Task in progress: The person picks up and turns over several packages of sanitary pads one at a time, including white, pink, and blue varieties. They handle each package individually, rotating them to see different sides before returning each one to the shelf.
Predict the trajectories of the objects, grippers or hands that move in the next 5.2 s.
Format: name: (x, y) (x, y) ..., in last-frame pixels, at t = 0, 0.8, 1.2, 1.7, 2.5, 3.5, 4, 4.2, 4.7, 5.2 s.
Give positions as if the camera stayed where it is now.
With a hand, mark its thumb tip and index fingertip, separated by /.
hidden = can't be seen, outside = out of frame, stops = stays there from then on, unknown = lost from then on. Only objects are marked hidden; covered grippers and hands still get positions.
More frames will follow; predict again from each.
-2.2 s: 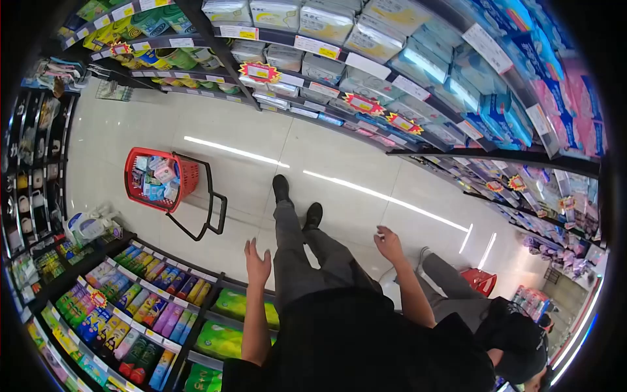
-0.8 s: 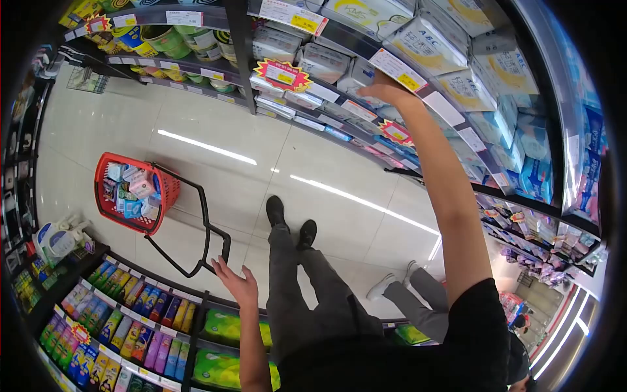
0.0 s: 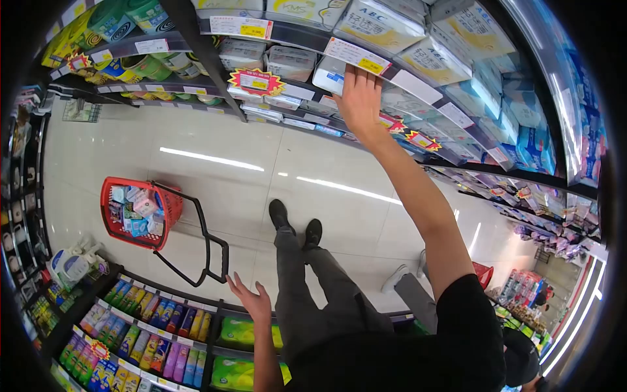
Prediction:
white and blue sanitary pad pack: (335, 77) (360, 262) (383, 319) (421, 309) (404, 324) (342, 363) (293, 299) (310, 236) (326, 94) (329, 79)
left hand: (255, 284)/(234, 273) (349, 345)/(303, 317) (373, 391)/(374, 351) outside/(408, 370) outside/(401, 375) (336, 364)/(383, 316) (219, 310)/(280, 258) (282, 265)/(291, 218) (296, 204)/(293, 195) (282, 197)/(278, 187)
right hand: (335, 93)/(348, 62) (402, 328)/(421, 261) (470, 365)/(472, 331) (504, 311)/(484, 310) (488, 308)/(449, 309) outside (355, 373)/(363, 335) (329, 313)/(373, 218) (336, 114)/(343, 70) (332, 92)/(345, 68)

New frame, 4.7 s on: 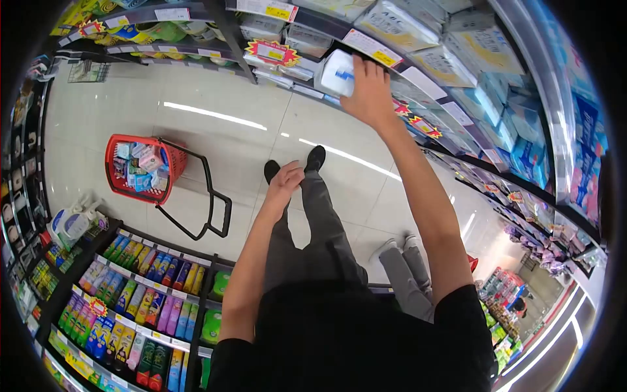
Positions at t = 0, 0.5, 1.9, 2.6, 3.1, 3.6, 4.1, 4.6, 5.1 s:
white and blue sanitary pad pack: (339, 74) (343, 60) (356, 64) stops
white and teal sanitary pad pack: (408, 96) hidden (409, 96) (403, 138) (349, 261) (305, 299) (295, 303) (295, 299) (299, 309)
left hand: (300, 171)/(298, 161) (287, 162)/(284, 152) (404, 98)/(400, 72) (392, 163)/(387, 128) (329, 298)/(305, 250) (225, 334)/(251, 319) (216, 335)/(243, 329) (235, 329)/(244, 327) (221, 341)/(243, 338)
right hand: (346, 95)/(358, 57) (345, 73)/(360, 53) (437, 116)/(441, 110) (422, 166)/(434, 152) (400, 307)/(415, 281) (365, 364)/(378, 337) (368, 372)/(369, 341) (366, 372)/(354, 346) (375, 364)/(358, 351)

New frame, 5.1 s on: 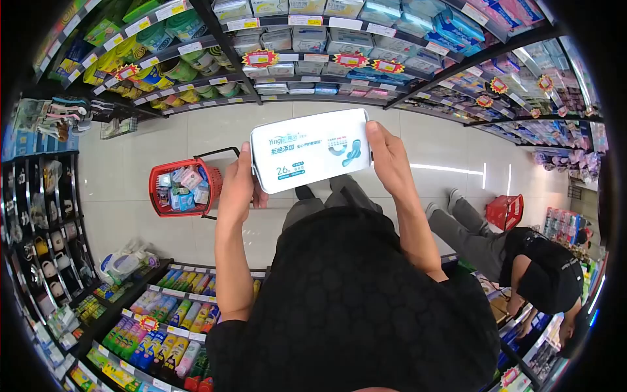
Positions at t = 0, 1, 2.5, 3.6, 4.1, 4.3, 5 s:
white and teal sanitary pad pack: (311, 150) (378, 67) (405, 79) (347, 62) (350, 46) stops
left hand: (242, 146)/(265, 172) (348, 72)/(375, 69) (425, 88)/(396, 44) (326, 48)/(316, 53) (338, 34)/(321, 39) (347, 47)/(324, 33) (334, 41)/(329, 45)
right hand: (370, 124)/(365, 147) (470, 130)/(470, 89) (437, 68)/(421, 72) (377, 57)/(366, 68) (374, 40)/(362, 51) (370, 38)/(366, 49) (365, 37)/(367, 37)

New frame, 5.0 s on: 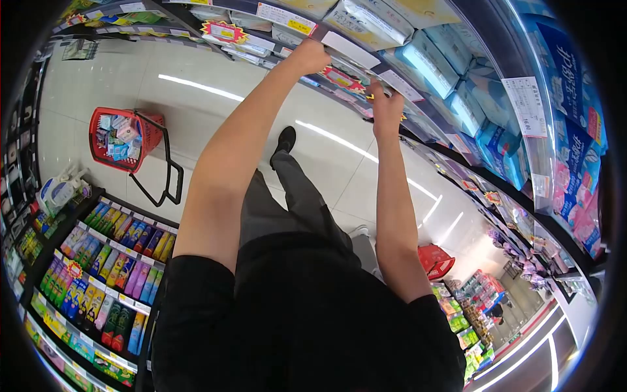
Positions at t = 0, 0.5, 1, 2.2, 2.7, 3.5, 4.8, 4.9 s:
left hand: (327, 56)/(319, 56) (331, 55)/(325, 50) (232, 130)/(218, 111) (173, 207)/(175, 203) (167, 199)/(170, 200) unknown
right hand: (373, 80)/(378, 77) (371, 81)/(374, 78) (350, 159)/(364, 147) (293, 220)/(301, 207) (315, 186)/(323, 170) (579, 261)/(585, 249) (531, 289)/(551, 268) (515, 306)/(543, 283)

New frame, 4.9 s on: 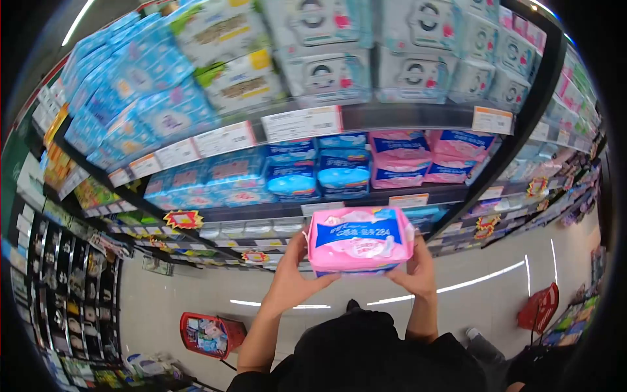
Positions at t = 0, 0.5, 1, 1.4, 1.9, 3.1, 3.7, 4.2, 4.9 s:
pink sanitary pad pack: (359, 238) (267, 310) (268, 311) (297, 296) (294, 292) (286, 298) (298, 294) (281, 305) (363, 273)
left hand: (336, 274)/(312, 227) (247, 318)/(239, 293) (224, 309)/(243, 303) (268, 296)/(279, 297) (260, 291)/(275, 290) (250, 297)/(265, 292) (286, 328)/(250, 295) (277, 327)/(237, 295) (353, 295)/(324, 250)
right hand: (384, 274)/(398, 243) (291, 321)/(300, 288) (295, 320)/(295, 299) (327, 292)/(324, 277) (324, 291)/(321, 275) (314, 295)/(310, 284) (316, 294)/(314, 273) (309, 305)/(309, 281) (382, 291)/(393, 256)

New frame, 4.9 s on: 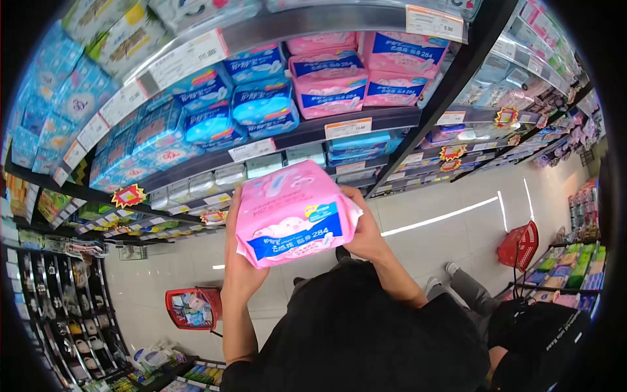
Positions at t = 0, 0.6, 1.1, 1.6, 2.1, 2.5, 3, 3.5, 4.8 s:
pink sanitary pad pack: (294, 215) (337, 95) (329, 62) (329, 60) (330, 59) (327, 61) (318, 57) stops
red shopping basket with black handle, filled with goods: (194, 308) (194, 308) (194, 308) (194, 308) (194, 308) (194, 308) (194, 308) (194, 308) (200, 294)
left hand: (286, 242)/(240, 194) (321, 142)/(309, 117) (320, 89)/(283, 63) (319, 72)/(285, 59) (310, 75)/(285, 59) (300, 71)/(279, 54) (280, 280)/(268, 278) (256, 321)/(252, 321) (228, 299)/(231, 307)
right hand: (323, 234)/(330, 191) (370, 131)/(380, 91) (365, 92)/(378, 65) (363, 69)/(374, 62) (367, 68)/(374, 63) (367, 65)/(368, 65) (348, 197)/(343, 192) (295, 239)/(295, 232) (332, 293)/(335, 290)

